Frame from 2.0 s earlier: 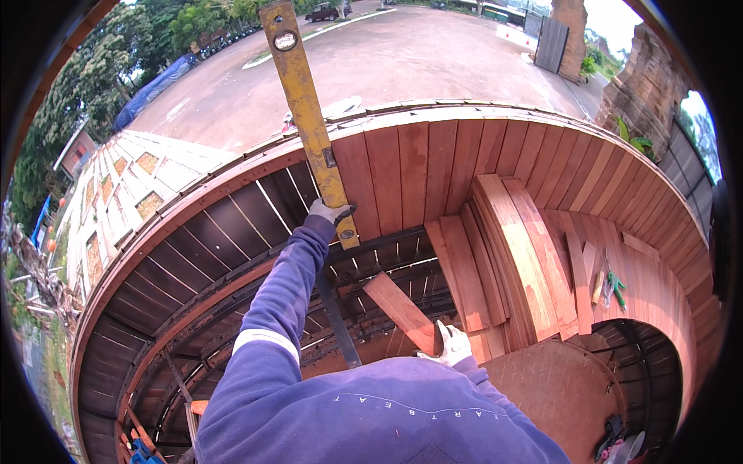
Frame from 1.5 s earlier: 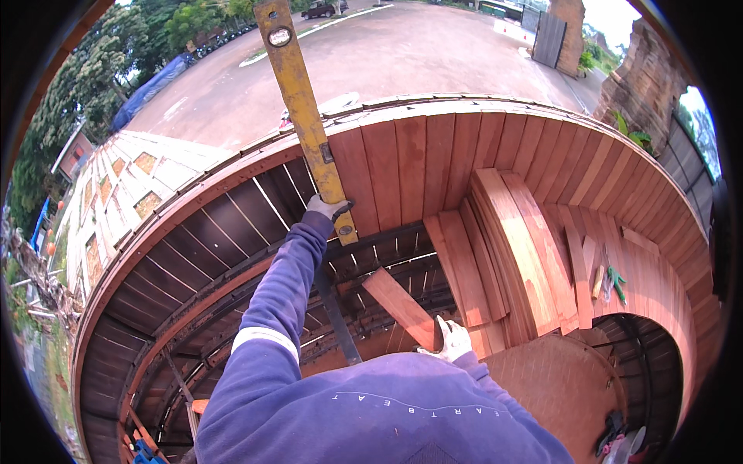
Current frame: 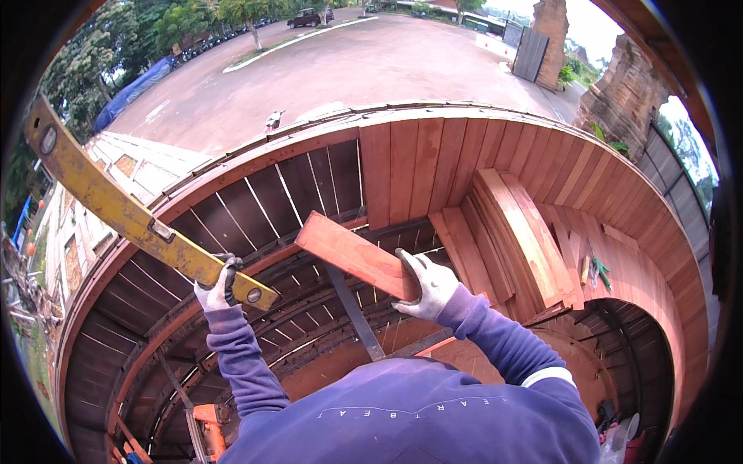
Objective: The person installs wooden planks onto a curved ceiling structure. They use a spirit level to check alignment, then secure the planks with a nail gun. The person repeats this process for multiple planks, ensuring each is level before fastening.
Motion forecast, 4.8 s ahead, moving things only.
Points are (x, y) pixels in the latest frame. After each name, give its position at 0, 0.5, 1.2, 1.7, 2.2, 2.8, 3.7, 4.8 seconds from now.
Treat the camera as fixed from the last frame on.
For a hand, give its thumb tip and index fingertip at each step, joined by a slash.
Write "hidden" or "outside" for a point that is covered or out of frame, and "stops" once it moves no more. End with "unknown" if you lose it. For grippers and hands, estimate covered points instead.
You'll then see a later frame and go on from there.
yellow spirit level: (130, 220) (97, 304) (143, 234) (269, 140) (321, 127) (324, 126) (331, 123) (298, 137)
short reddish wooden plank: (358, 256) (294, 342) (387, 275) (410, 306) (402, 309) (404, 301) hidden (412, 290)
left hand: (230, 262)/(222, 257) (176, 305)/(172, 302) (240, 277)/(229, 262) (333, 198)/(326, 187) (353, 188)/(344, 176) (358, 176)/(351, 172) (360, 177)/(351, 171) (343, 190)/(324, 178)
right hand: (400, 305)/(404, 252) (362, 316)/(342, 263) (407, 326)/(425, 287) (432, 344)/(443, 309) (431, 347)/(435, 311) (428, 339)/(435, 304) unknown

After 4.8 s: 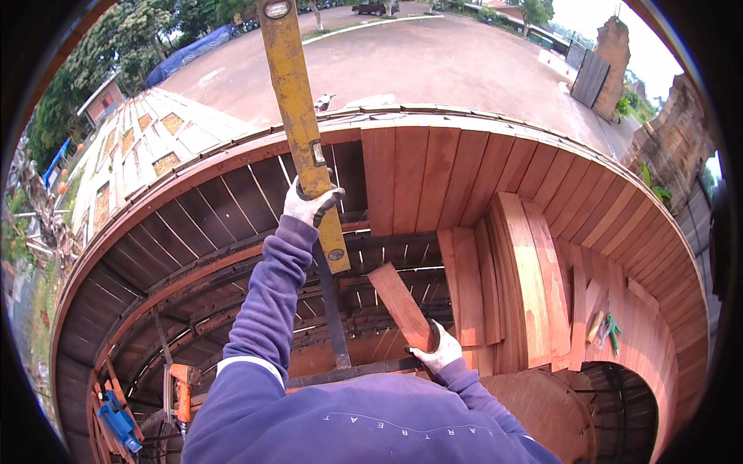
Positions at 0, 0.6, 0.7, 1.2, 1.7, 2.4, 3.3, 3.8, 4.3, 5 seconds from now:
yellow spirit level: (302, 132) (187, 223) (174, 235) (140, 292) (150, 284) (141, 319) (160, 272) (160, 279) (158, 276) (176, 266)
short reddish wooden plank: (402, 306) (397, 295) (406, 305) (423, 334) (422, 304) (368, 186) (360, 188) (370, 270) (355, 183) (347, 185)
left hand: (339, 192)/(325, 177) (235, 279)/(221, 257) (220, 283)/(207, 261) (181, 308)/(168, 290) (188, 303)/(181, 288) (188, 330)/(177, 312) (206, 296)/(199, 281) (212, 309)/(202, 291) (212, 305)/(205, 287) (227, 302)/(221, 285)
right hand: (411, 349)/(434, 320) (413, 301)/(410, 282) (425, 307)/(415, 297) (432, 333)/(433, 318) (431, 309)/(431, 296) (375, 193)/(373, 189) (372, 197)/(373, 193) (382, 272)/(385, 248) (356, 200)/(354, 183) (359, 145)/(354, 132)

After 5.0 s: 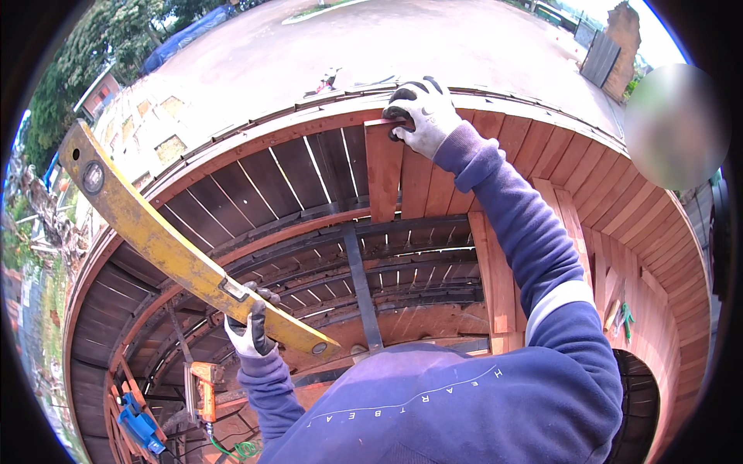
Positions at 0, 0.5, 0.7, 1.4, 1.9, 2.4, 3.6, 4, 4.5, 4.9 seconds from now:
yellow spirit level: (195, 269) (212, 251) (210, 255) (285, 134) (331, 111) (344, 108) (348, 107) (347, 107) (344, 109) (342, 112)
left hand: (257, 305)/(248, 285) (280, 297)/(267, 277) (278, 301)/(266, 281) (327, 176)/(320, 159) (357, 155)/(350, 143) (370, 160)/(364, 151) (370, 164)/(365, 151) (371, 173)/(366, 161) (371, 185)/(368, 175) (374, 183)/(370, 177)
right hand: (396, 126)/(391, 111) (392, 109)/(386, 95) (390, 116)/(383, 101) (417, 123)/(396, 98) (420, 124)/(389, 101) (419, 127)/(386, 105) (410, 124)/(400, 101) (406, 128)/(396, 96) (414, 128)/(398, 92) (407, 128)/(392, 101)

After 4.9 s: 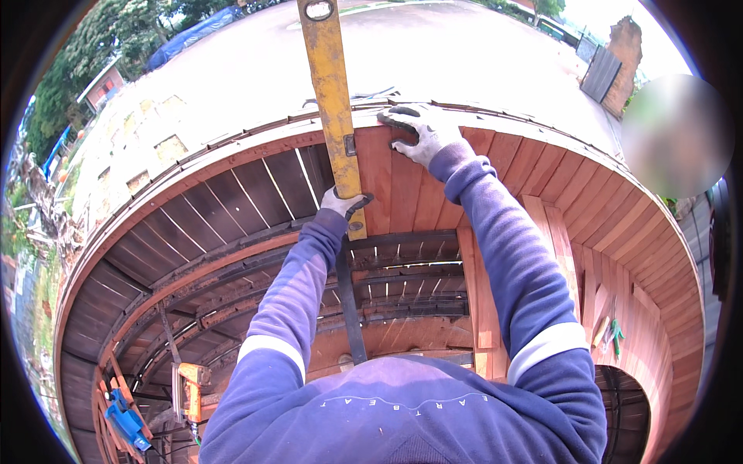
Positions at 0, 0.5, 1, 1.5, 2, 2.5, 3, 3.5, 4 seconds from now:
yellow spirit level: (337, 123) (331, 124) (329, 123) (327, 124) (330, 124) (335, 118) (329, 118) (314, 127) (273, 149)
left hand: (364, 195)/(361, 188) (366, 196)/(361, 190) (363, 197)/(359, 192) (361, 197)/(357, 193) (362, 197)/(358, 191) (361, 195)/(359, 188) (361, 192)/(353, 178) (338, 184)/(332, 170) (361, 250)/(354, 220)
right hand: (398, 142)/(384, 115) (393, 139)/(385, 114) (391, 139)/(384, 115) (391, 139)/(383, 114) (391, 140)/(384, 115) (392, 140)/(390, 106) (390, 140)/(388, 101) (389, 137)/(387, 94) (364, 326)/(408, 228)

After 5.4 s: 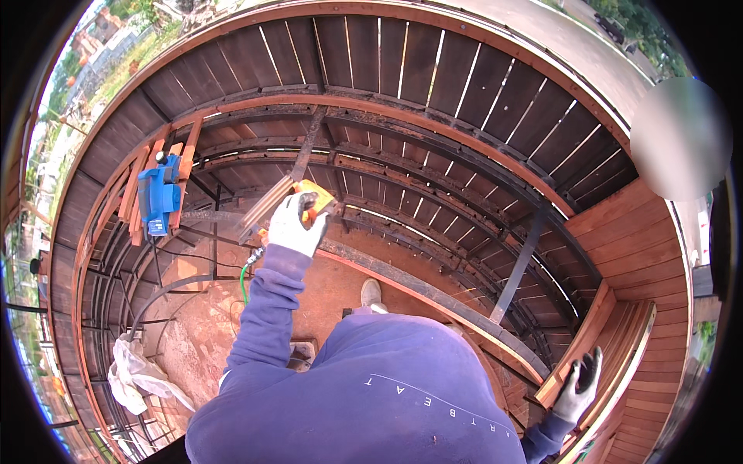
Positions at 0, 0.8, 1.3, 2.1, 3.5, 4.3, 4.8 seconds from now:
short reddish wooden plank: (606, 211) (606, 211) (606, 211) (592, 187) (593, 190) (592, 187) (593, 195)
orange pneumatic nail gun: (300, 206) (349, 180) (610, 325) (600, 330) (614, 296) (634, 231) (607, 261)
left hand: (329, 220)/(319, 199) (339, 230)/(330, 198) (557, 276)/(578, 258) (568, 216)/(568, 206) stops
right hand: (578, 369)/(598, 353) (367, 253)/(375, 209) (596, 318)/(598, 309) (579, 331)/(577, 329) (593, 295)/(592, 295) (610, 232)/(616, 226) (585, 264)/(590, 256)

